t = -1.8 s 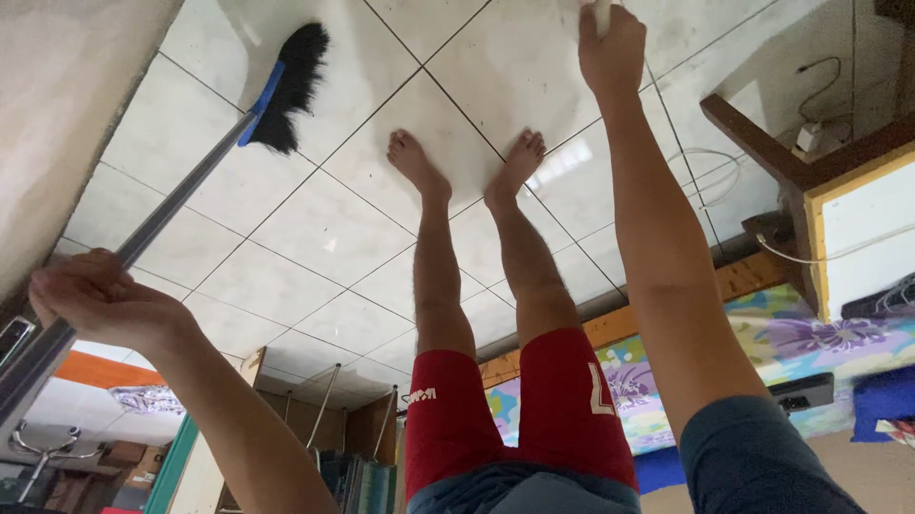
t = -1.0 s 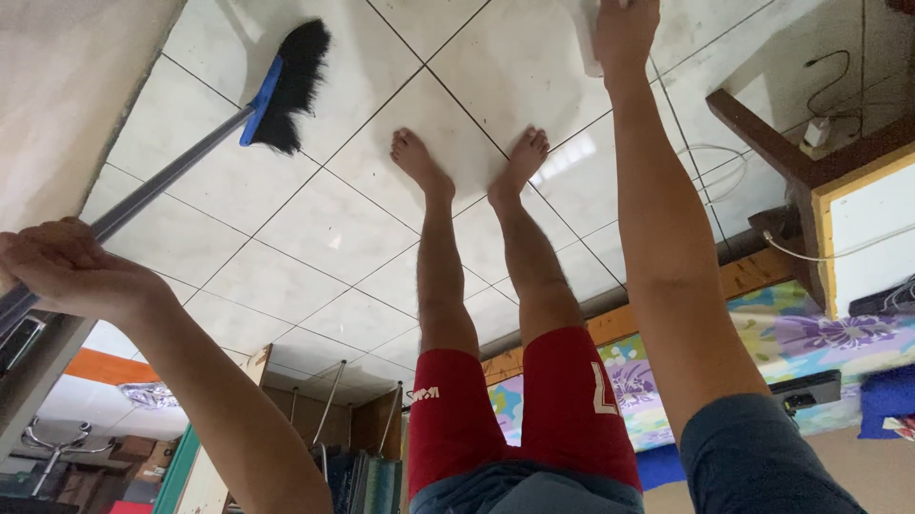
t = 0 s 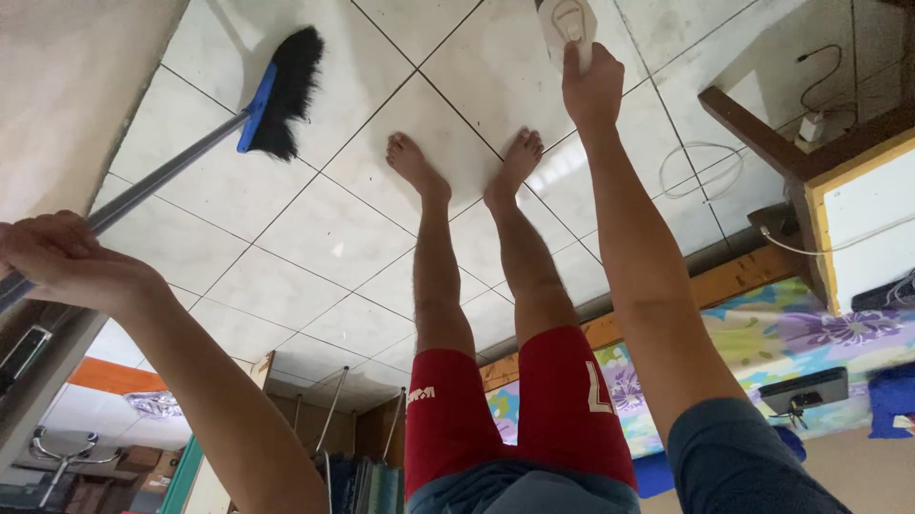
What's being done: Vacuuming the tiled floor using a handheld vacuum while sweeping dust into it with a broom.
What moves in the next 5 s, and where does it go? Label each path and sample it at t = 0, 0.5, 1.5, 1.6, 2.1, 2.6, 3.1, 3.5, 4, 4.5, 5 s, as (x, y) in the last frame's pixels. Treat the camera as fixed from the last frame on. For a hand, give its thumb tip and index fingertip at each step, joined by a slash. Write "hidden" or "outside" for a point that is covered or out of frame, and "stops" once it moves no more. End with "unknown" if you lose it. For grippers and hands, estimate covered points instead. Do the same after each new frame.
white and black handheld vacuum: (568, 21) (608, 47) (633, 25) (634, 26) (641, 15) (630, 21) (621, 27) (616, 47) (582, 94) (604, 73) (611, 58)
left hand: (5, 243)/(57, 257) outside/(25, 218) (306, 242)/(284, 241) (350, 250)/(345, 249) (457, 290)/(452, 293) (452, 282)/(444, 294) (447, 281)/(440, 292) (445, 282)/(438, 291) (443, 284)/(435, 295) (440, 286)/(432, 296) (492, 177)/(483, 174)
right hand: (569, 43)/(576, 63) (607, 82)/(607, 98) (637, 40)/(632, 65) (636, 41)/(633, 63) (626, 1)/outside outside/(620, 0) (654, 3)/(640, 40) (633, 82)/(612, 109) (593, 137)/(592, 146) (609, 112)/(603, 128) (615, 95)/(609, 113)

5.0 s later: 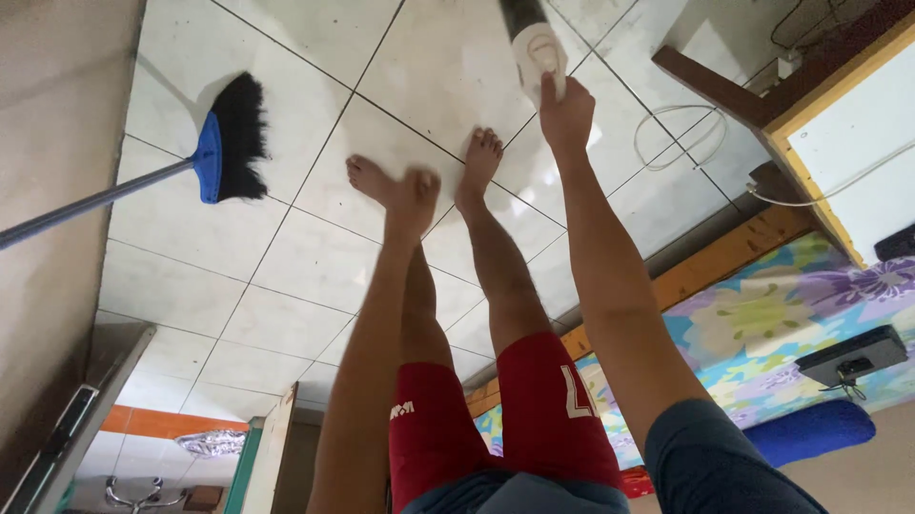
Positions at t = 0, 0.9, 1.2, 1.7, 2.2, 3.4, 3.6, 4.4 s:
white and black handheld vacuum: (532, 36) (515, 39) (508, 16) (492, 7) (484, 3) (556, 26) (564, 46) (499, 109)
left hand: (437, 179)/(429, 178) (442, 128)/(435, 108) (413, 130)/(408, 111) (383, 136)/(379, 117) (362, 137)/(360, 119) (390, 141)/(388, 125) (398, 144)/(395, 125) (405, 169)/(401, 153)
right hand: (544, 73)/(546, 92) (522, 80)/(536, 90) (509, 54)/(519, 65) (487, 12)/(503, 25) (461, 1)/(477, 14) (556, 67)/(562, 79) (564, 85)/(568, 100) (512, 152)/(524, 158)

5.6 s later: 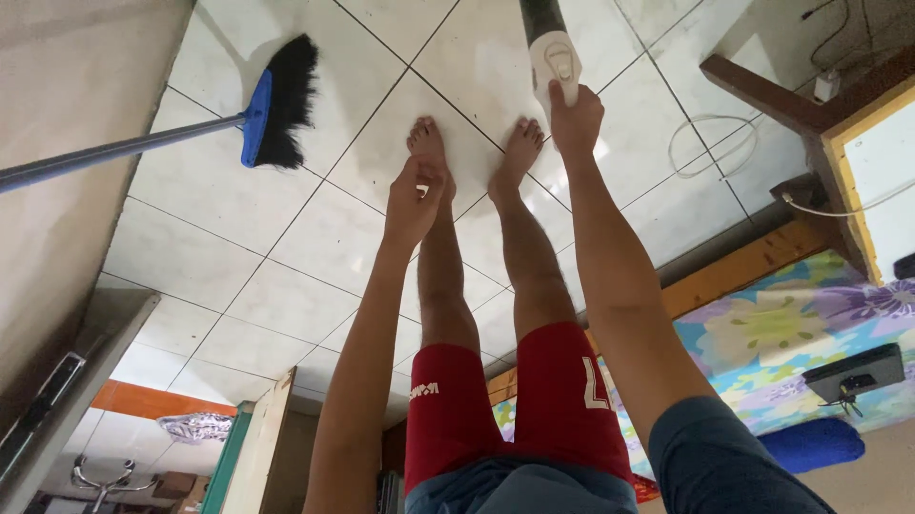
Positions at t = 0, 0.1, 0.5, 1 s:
white and black handheld vacuum: (549, 44) (554, 44) (562, 63) (574, 143)
left hand: (443, 175)/(438, 161) (440, 178)/(434, 166) (437, 206)/(431, 196) (417, 310)/(413, 295)
right hand: (553, 80)/(556, 94) (558, 81)/(563, 96) (591, 98)/(570, 126) (612, 186)/(591, 218)

